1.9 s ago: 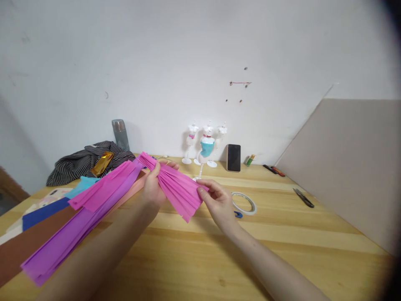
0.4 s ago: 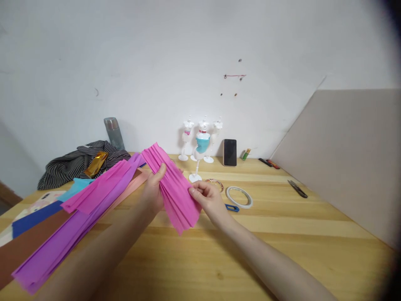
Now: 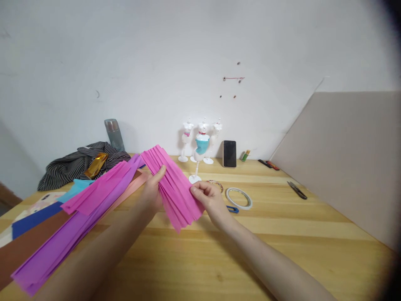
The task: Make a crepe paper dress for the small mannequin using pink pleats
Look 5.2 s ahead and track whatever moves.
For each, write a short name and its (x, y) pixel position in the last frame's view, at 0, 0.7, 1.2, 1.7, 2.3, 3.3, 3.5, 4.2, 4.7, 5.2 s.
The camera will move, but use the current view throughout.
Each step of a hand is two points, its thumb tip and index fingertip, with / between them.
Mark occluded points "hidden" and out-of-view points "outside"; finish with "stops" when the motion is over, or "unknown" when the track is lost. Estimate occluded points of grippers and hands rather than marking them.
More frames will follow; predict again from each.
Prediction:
pleated pink crepe paper piece: (172, 186) (174, 187) (182, 206) (188, 215) (193, 190) (197, 189) (199, 197) (192, 184) (189, 186) (195, 181)
left hand: (167, 165)/(171, 168) (170, 168)/(172, 167) (189, 185)/(192, 180) (189, 187)/(192, 184) (197, 171)/(195, 165) (198, 173)/(202, 170) (205, 179)/(206, 173) (187, 164)/(189, 162) (188, 160)/(193, 162) (196, 171)/(196, 169)
right hand: (189, 188)/(193, 196) (189, 187)/(192, 192) (187, 189)/(187, 187) (189, 187)/(191, 192) (202, 172)/(204, 172) (200, 171)/(199, 168) (199, 171)/(196, 169) (194, 173)/(194, 182) (188, 182)/(188, 186) (193, 177)/(194, 177)

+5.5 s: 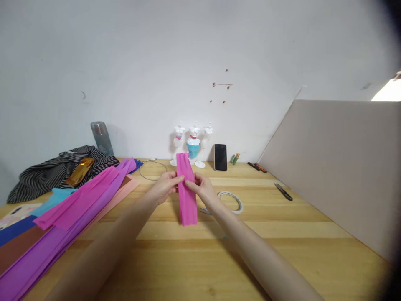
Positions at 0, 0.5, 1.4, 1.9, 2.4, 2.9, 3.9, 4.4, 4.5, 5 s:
left hand: (187, 176)/(188, 177) (179, 174)/(185, 174) (172, 172)/(174, 173) (180, 172)/(179, 177) (188, 180)/(187, 175) (190, 181)/(189, 178) (186, 190)/(186, 186) (189, 184)/(185, 182) (188, 182)/(183, 182) (183, 180)/(181, 185)
right hand: (185, 180)/(188, 182) (185, 181)/(186, 181) (194, 176)/(200, 182) (187, 183)/(189, 189) (190, 178)/(188, 177) (189, 180)/(192, 182) (191, 185)/(190, 184) (193, 178)/(192, 178) (193, 177)/(193, 177) (194, 178)/(195, 177)

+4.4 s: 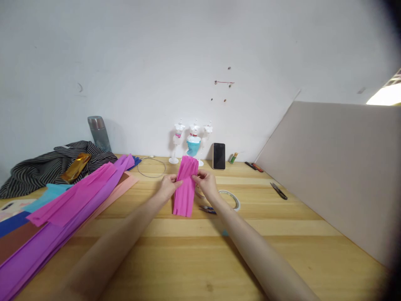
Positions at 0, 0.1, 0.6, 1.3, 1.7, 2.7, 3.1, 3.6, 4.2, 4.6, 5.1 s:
left hand: (188, 182)/(184, 180) (187, 180)/(182, 180) (182, 178)/(180, 183) (185, 181)/(183, 178) (184, 180)/(182, 177) (178, 179)/(179, 177) stops
right hand: (192, 176)/(191, 176) (192, 175)/(192, 175) (193, 176)/(194, 175) (188, 177)/(189, 178) (185, 183)/(190, 187) (193, 181)/(190, 178) (192, 173)/(192, 183) (191, 178)/(190, 181) (189, 178)/(190, 182) (190, 178)/(187, 179) (190, 178)/(191, 181)

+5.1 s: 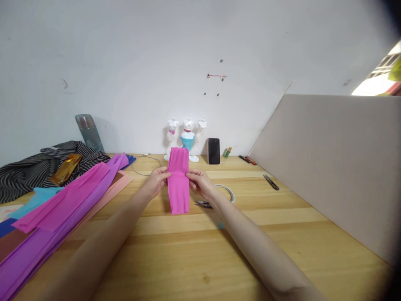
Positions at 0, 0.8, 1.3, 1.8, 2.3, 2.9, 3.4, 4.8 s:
pleated pink crepe paper piece: (179, 181) (178, 178) (179, 179) (178, 178) (178, 177) (179, 189) (178, 189) (178, 178)

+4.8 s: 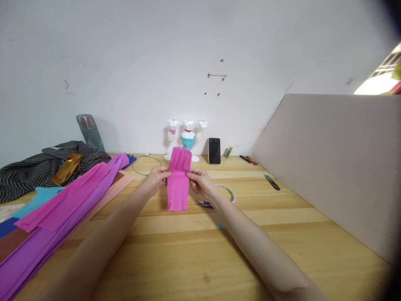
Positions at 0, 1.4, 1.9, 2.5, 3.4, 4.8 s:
pleated pink crepe paper piece: (179, 178) (179, 178) (181, 163) (180, 163) (176, 187) (163, 176)
blue thread snips: (205, 204) (205, 204) (205, 204) (205, 204) (205, 204) (191, 194)
left hand: (175, 174)/(175, 173) (178, 171)/(178, 170) (180, 159)/(179, 157) (179, 159)/(178, 157) (179, 178)/(179, 181) (164, 173)/(165, 171)
right hand: (186, 174)/(185, 175) (184, 175)/(184, 170) (193, 168)/(194, 166) (194, 168)/(195, 166) (182, 176)/(187, 182) (190, 195)/(192, 195)

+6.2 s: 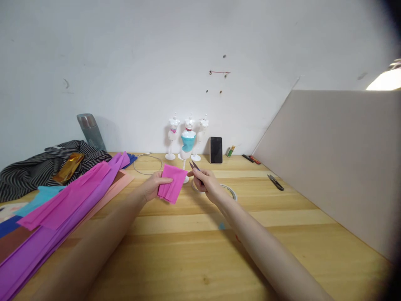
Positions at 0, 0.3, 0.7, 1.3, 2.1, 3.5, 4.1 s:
pleated pink crepe paper piece: (173, 183) (176, 187) (176, 193) (179, 194) (183, 185) (181, 194) (182, 193)
right hand: (192, 168)/(191, 177) (188, 174)/(192, 177) (191, 176)/(191, 176) (188, 179)/(188, 179) (188, 177)/(195, 180) (192, 176)/(188, 176) (189, 179)/(188, 176)

